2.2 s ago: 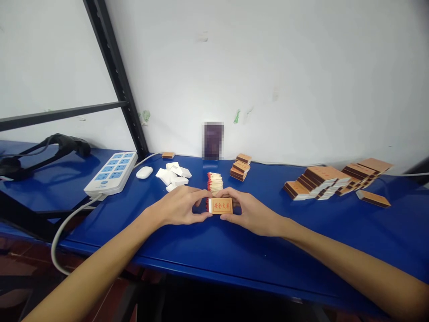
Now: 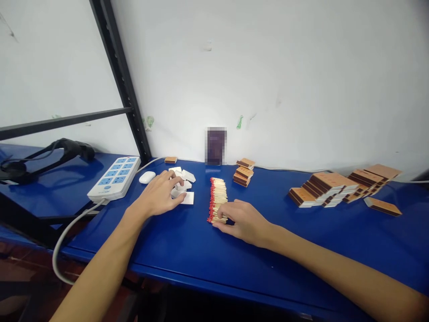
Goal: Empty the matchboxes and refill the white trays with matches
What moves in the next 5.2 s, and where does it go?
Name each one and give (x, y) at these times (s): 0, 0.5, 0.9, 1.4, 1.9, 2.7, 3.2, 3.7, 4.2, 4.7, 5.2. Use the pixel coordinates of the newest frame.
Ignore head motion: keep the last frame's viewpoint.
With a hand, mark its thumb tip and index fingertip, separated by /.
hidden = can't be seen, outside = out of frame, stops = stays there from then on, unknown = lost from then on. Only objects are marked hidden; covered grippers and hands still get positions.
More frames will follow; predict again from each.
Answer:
brown matchbox sleeve: (302, 195) (292, 200) (284, 203) (275, 207) (243, 210) (229, 198) (225, 199) (225, 202) (226, 204) (247, 202) (245, 168)
pile of red-tipped matches: (218, 199) (218, 201) (219, 201) (219, 201) (219, 201) (219, 210) stops
left hand: (186, 193)/(183, 187) (219, 228)/(198, 224) (222, 223)/(199, 225) (222, 222)/(200, 225) (221, 224)/(201, 224) (214, 201)/(217, 194) (214, 200)/(217, 192) (213, 207)/(213, 196) stops
right hand: (215, 223)/(222, 223) (268, 206)/(260, 199) (301, 201)/(280, 192) (277, 209)/(269, 208) (244, 220)/(236, 203) (236, 197)/(221, 192) (229, 200)/(222, 196) (229, 209)/(221, 200) (230, 209)/(228, 203) (252, 206)/(248, 199) (246, 173)/(247, 170)

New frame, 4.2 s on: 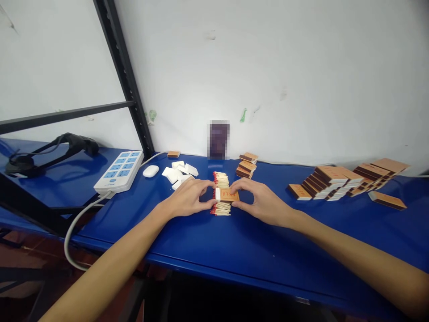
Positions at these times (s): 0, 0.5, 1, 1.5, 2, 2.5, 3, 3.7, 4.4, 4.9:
brown matchbox sleeve: (229, 195) (250, 194) (248, 161) stops
white matchbox tray: (218, 194) (223, 195) (224, 194) (221, 186) (191, 182) hidden hidden hidden hidden hidden
brown matchbox sleeve: (300, 191) (300, 191) hidden hidden hidden (258, 199) (245, 200) (252, 195) (254, 198) (256, 200)
left hand: (217, 201)/(216, 190) (216, 201)/(215, 191) (215, 199)/(216, 189) (211, 192)/(211, 183) (186, 186)/(184, 179) (222, 212)/(224, 191) (227, 218)/(230, 189) (219, 215)/(228, 195) (225, 220)/(227, 202) (224, 223)/(225, 209)
right hand: (233, 201)/(231, 195) (254, 199)/(250, 192) (249, 167)/(250, 164) (263, 178)/(259, 172) (306, 199)/(281, 190) (261, 205)/(247, 195) (247, 209)/(233, 195) (261, 199)/(243, 185) (257, 190)/(245, 196) (258, 192)/(247, 198)

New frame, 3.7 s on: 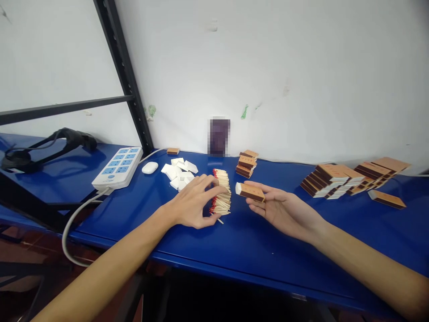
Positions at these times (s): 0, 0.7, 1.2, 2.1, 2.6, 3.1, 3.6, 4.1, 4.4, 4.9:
brown matchbox sleeve: (252, 192) (254, 196) (255, 197) (228, 213) (257, 206) (242, 176) stops
white matchbox tray: (238, 189) (241, 194) (242, 194) (215, 213) (222, 212) (222, 212) (215, 187) (187, 174) hidden hidden
left hand: (219, 213)/(227, 193) (224, 217)/(227, 200) (223, 221)/(224, 207) (217, 222)/(214, 206) (215, 221)/(212, 206) (215, 220)/(212, 204) (208, 196)/(205, 184) (189, 176)/(180, 168) (202, 190)/(205, 180) (221, 231)/(233, 203)
right hand: (260, 197)/(242, 183) (257, 188)/(245, 193) (258, 190)/(246, 196) (232, 220)/(228, 208) (260, 211)/(256, 201) (243, 182)/(243, 178) (228, 235)/(238, 237) (232, 217)/(242, 222) (302, 181)/(297, 172) (330, 175)/(313, 166)

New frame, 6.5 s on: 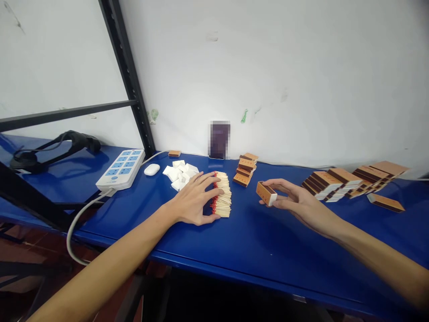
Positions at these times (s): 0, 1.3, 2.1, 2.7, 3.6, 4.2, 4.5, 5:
brown matchbox sleeve: (265, 193) (257, 192) (238, 157) (231, 157) (232, 161) (227, 162) (226, 165) (230, 167)
white matchbox tray: (273, 199) (245, 190) (229, 152) (223, 156) (222, 162) (218, 164) (219, 166) (220, 168)
left hand: (219, 217)/(223, 194) (218, 214)/(221, 207) (231, 153)/(231, 151) (224, 155)/(227, 153) (220, 164)/(221, 159) (217, 165)/(217, 163) (217, 167)/(218, 167) (215, 169)/(216, 169)
right hand: (270, 200)/(262, 185) (264, 198)/(251, 185) (242, 161)/(238, 157) (239, 155)/(232, 154) (234, 165)/(226, 163) (231, 169)/(223, 166) (229, 168)/(226, 168) (235, 167)/(236, 170)

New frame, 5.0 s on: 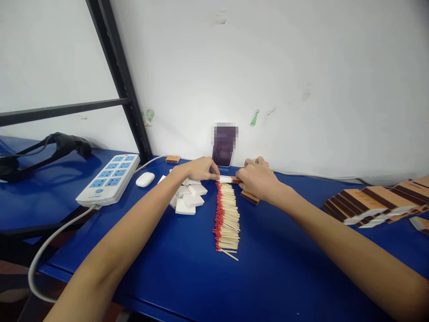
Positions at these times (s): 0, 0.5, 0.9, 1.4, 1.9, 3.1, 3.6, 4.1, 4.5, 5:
brown matchbox sleeve: (237, 180) (245, 167) (267, 172) (267, 172) (267, 172) (267, 172) (267, 172) hidden hidden hidden
white matchbox tray: (225, 179) (224, 178) (226, 174) (201, 173) hidden hidden hidden hidden hidden hidden
brown matchbox sleeve: hidden hidden (362, 198) (362, 198) (362, 198) hidden (290, 181) (238, 165) (244, 162) (242, 166)
left hand: (218, 180)/(219, 179) (218, 180)/(219, 179) (221, 177)/(221, 174) (199, 176)/(200, 165) (213, 186)/(211, 176) (207, 179)/(205, 169) (217, 164)/(217, 159) (217, 169)/(229, 155) (231, 168)/(233, 159) (232, 160)/(224, 174)
right hand: (243, 178)/(243, 182) (245, 170)/(245, 172) (257, 196)/(257, 190) (257, 197)/(253, 189) (228, 172)/(228, 173) unknown

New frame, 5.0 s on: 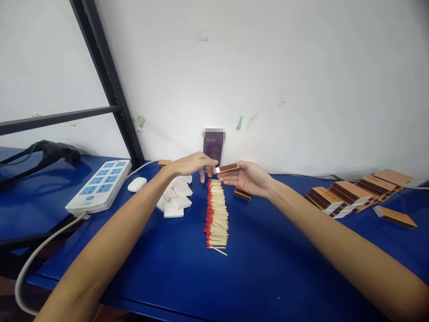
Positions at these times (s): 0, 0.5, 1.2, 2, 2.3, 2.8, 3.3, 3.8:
brown matchbox sleeve: (229, 168) (223, 174) (220, 183) (226, 183) (226, 183) (230, 184) (232, 181) (237, 172)
white matchbox tray: (217, 170) (214, 175) (211, 182) (214, 183) stops
left hand: (220, 163)/(214, 176) (218, 177)/(211, 181) (213, 186)/(210, 182) stops
right hand: (233, 166)/(217, 170) (230, 173)/(225, 167) (221, 187)/(219, 182) (226, 187)/(224, 182) (227, 188)/(225, 182) (233, 188)/(230, 185) (234, 185)/(231, 183) (240, 176)/(236, 170)

